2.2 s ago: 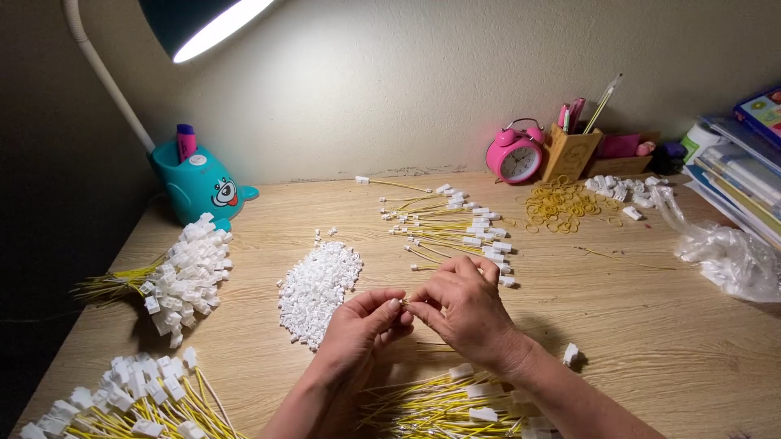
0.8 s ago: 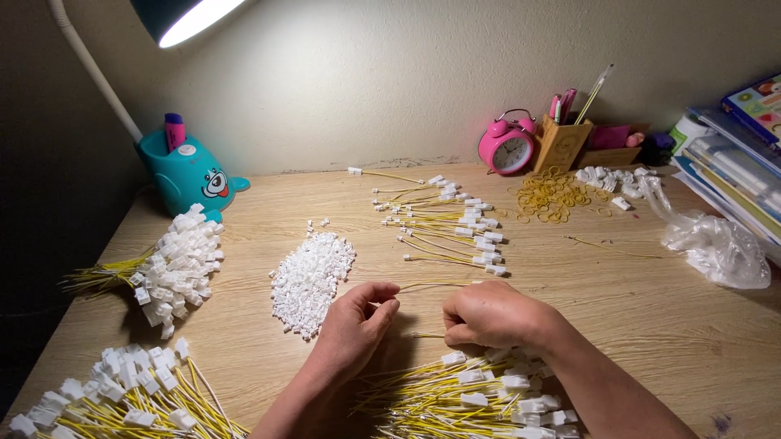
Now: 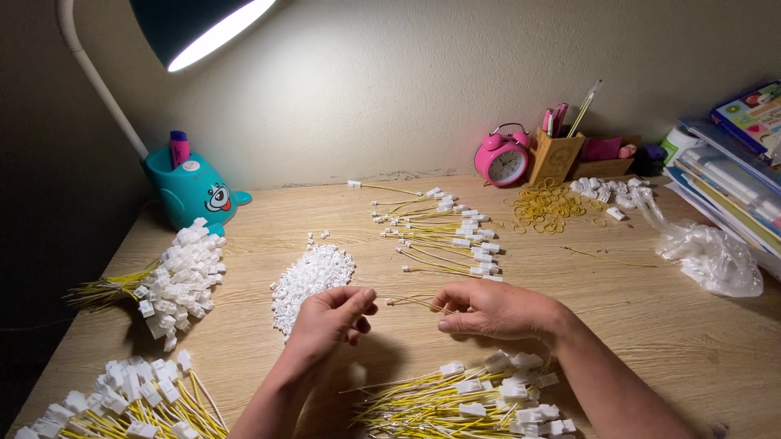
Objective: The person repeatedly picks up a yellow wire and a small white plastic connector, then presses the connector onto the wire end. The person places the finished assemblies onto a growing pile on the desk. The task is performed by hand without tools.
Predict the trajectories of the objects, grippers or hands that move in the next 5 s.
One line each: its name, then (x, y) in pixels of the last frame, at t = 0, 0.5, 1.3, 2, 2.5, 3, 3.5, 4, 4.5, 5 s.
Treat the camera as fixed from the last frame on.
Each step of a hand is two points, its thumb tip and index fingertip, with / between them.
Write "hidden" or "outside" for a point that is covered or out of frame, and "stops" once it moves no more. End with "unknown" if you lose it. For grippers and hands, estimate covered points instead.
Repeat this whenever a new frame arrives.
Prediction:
yellow wire with white plug: (421, 305) (412, 292) (396, 309) (414, 289) (403, 301) stops
small white connector: hidden hidden hidden (331, 321) hidden hidden hidden (375, 298) (379, 296) (386, 301)
left hand: (372, 293)/(374, 300) (364, 292)/(365, 301) (395, 315)/(393, 313) (337, 334)/(338, 326) (389, 317)/(387, 307) (391, 315)/(391, 319) (378, 300)/(382, 295) (373, 299)/(377, 291) (376, 293)/(381, 295) (381, 304)/(384, 293)
right hand: (441, 326)/(437, 320) (456, 302)/(444, 299) (406, 313)/(413, 326) (424, 292)/(423, 293) (415, 303)/(416, 308) (407, 312)/(410, 317) (410, 297)/(417, 309) (404, 305)/(409, 315) stops

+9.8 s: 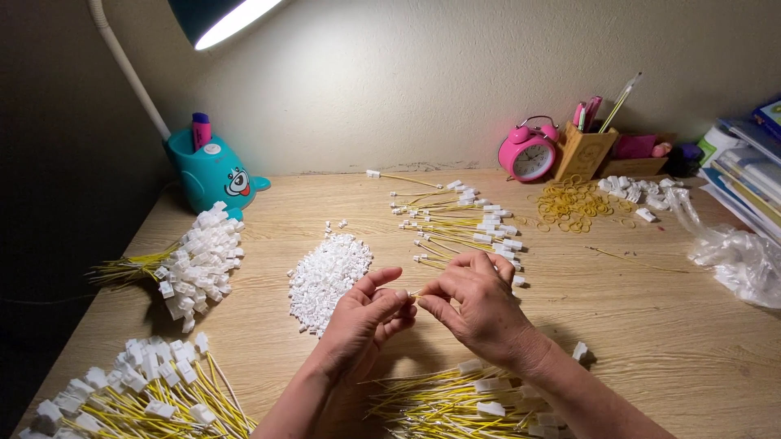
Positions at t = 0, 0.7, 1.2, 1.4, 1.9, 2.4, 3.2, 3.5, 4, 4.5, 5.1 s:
yellow wire with white plug: (419, 295) (437, 292) (433, 298) (436, 300) (446, 281) (466, 271) stops
yellow wire with white plug: hidden hidden hidden (419, 377) (419, 377) (425, 378) (451, 298) (446, 310) (445, 322) (418, 315) (428, 318)
small white connector: (409, 295) (407, 292) (415, 298) (416, 301) (421, 281) (421, 270) stops
left hand: (403, 293)/(397, 274) (401, 291)/(395, 272) (409, 300)/(405, 273) (411, 301)/(408, 273) (410, 298)/(405, 270) (412, 306)/(410, 283) (397, 297)/(402, 291) (398, 303)/(399, 298) (396, 310)/(402, 310) (411, 315)/(417, 312) (338, 294)/(342, 285)
right hand: (419, 303)/(426, 302) (424, 299)/(425, 282) (427, 303)/(432, 312) (429, 306)/(431, 317) (446, 278)/(441, 270) (466, 379)/(472, 366) (498, 306)/(505, 303) (492, 321)/(491, 311) (476, 292)/(476, 286) (420, 318)/(420, 323) (424, 315)/(426, 312)

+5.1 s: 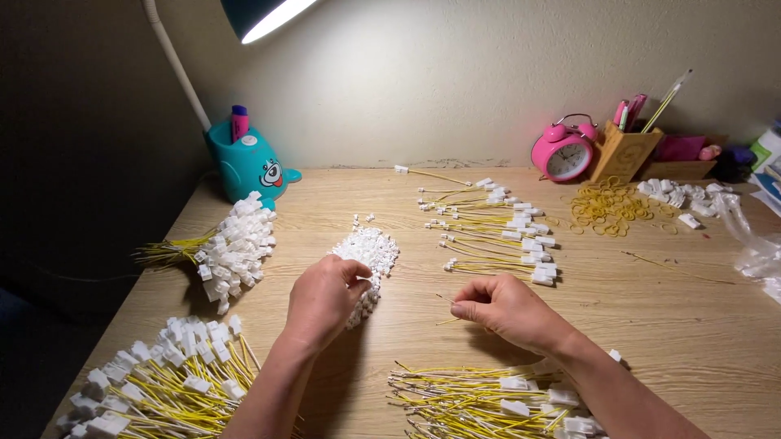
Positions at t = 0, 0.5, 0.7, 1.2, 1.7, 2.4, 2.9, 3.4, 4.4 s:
small white connector: hidden hidden (388, 291) (422, 284) (424, 288) (433, 294) (438, 294) (440, 300) (427, 286)
left hand: (365, 286)/(369, 277) (379, 303)/(377, 298) (386, 293)/(386, 291) (416, 281)/(420, 274) (424, 290)/(421, 275) (429, 296)/(424, 278) (431, 292)/(426, 279) (436, 298)/(431, 284) (425, 285)/(422, 272)
right hand: (450, 312)/(452, 309) (451, 309)/(451, 307) (452, 307)/(452, 305) (449, 297)/(450, 304) (445, 299)/(444, 310) (450, 297)/(455, 311) (451, 296)/(459, 312) (454, 296)/(457, 315) (460, 306)/(461, 312)

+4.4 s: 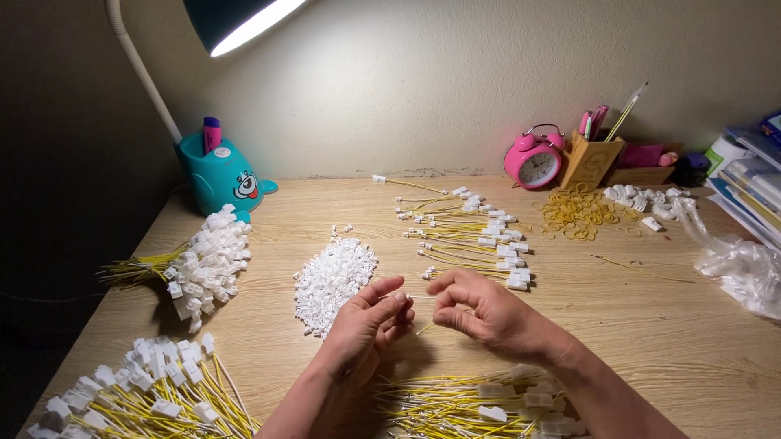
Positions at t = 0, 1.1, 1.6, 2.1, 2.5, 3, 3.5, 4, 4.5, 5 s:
small white connector: (405, 296) (413, 301) (416, 304) (417, 303) (418, 306) (421, 311) stops
left hand: (403, 295)/(400, 282) (408, 301)/(407, 283) (411, 304)/(410, 285) (411, 304)/(411, 286) (414, 306)/(413, 288) (416, 311)/(418, 291) stops
right hand: (437, 315)/(439, 321) (431, 311)/(432, 327) (434, 308)/(439, 326) (435, 308)/(444, 328) (438, 309)/(453, 332) (438, 310)/(452, 331) (439, 308)/(459, 331) stops

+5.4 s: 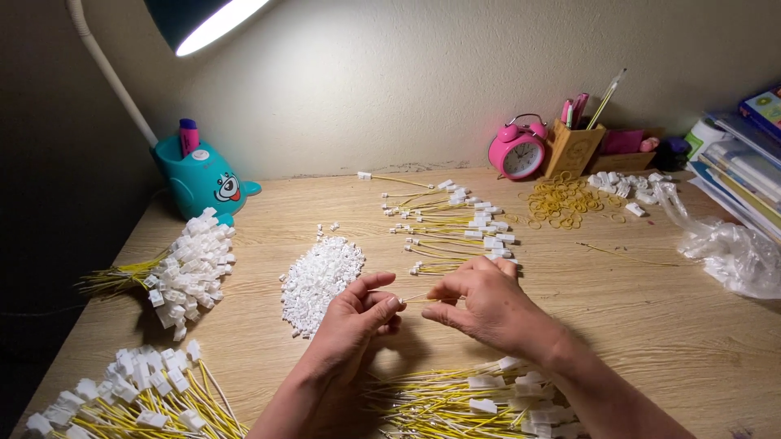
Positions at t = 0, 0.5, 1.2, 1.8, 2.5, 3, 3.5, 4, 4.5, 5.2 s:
yellow wire with white plug: (425, 299) (423, 307) (429, 305) (439, 276) (465, 284) stops
yellow wire with white plug: hidden hidden hidden hidden (471, 369) (487, 363) (452, 279) (435, 296) (434, 309) (414, 319)
small white connector: (402, 301) (409, 310) (410, 308) (426, 277) stops
left hand: (396, 300)/(393, 279) (406, 308)/(402, 285) (409, 308)/(404, 284) (397, 298)/(394, 275) (453, 384)/(457, 372) (443, 391)/(446, 385) (415, 295)/(418, 276) (378, 299)/(385, 296) (386, 308)/(383, 297) (402, 320)/(396, 301)
right hand: (423, 316)/(427, 307) (420, 310)/(426, 320) (421, 312)/(425, 318) (444, 276)/(437, 275) (512, 383)/(503, 363) (536, 351)/(528, 339) (488, 296)/(487, 278) (472, 306)/(470, 274) (472, 319)/(469, 305) (411, 306)/(412, 316)

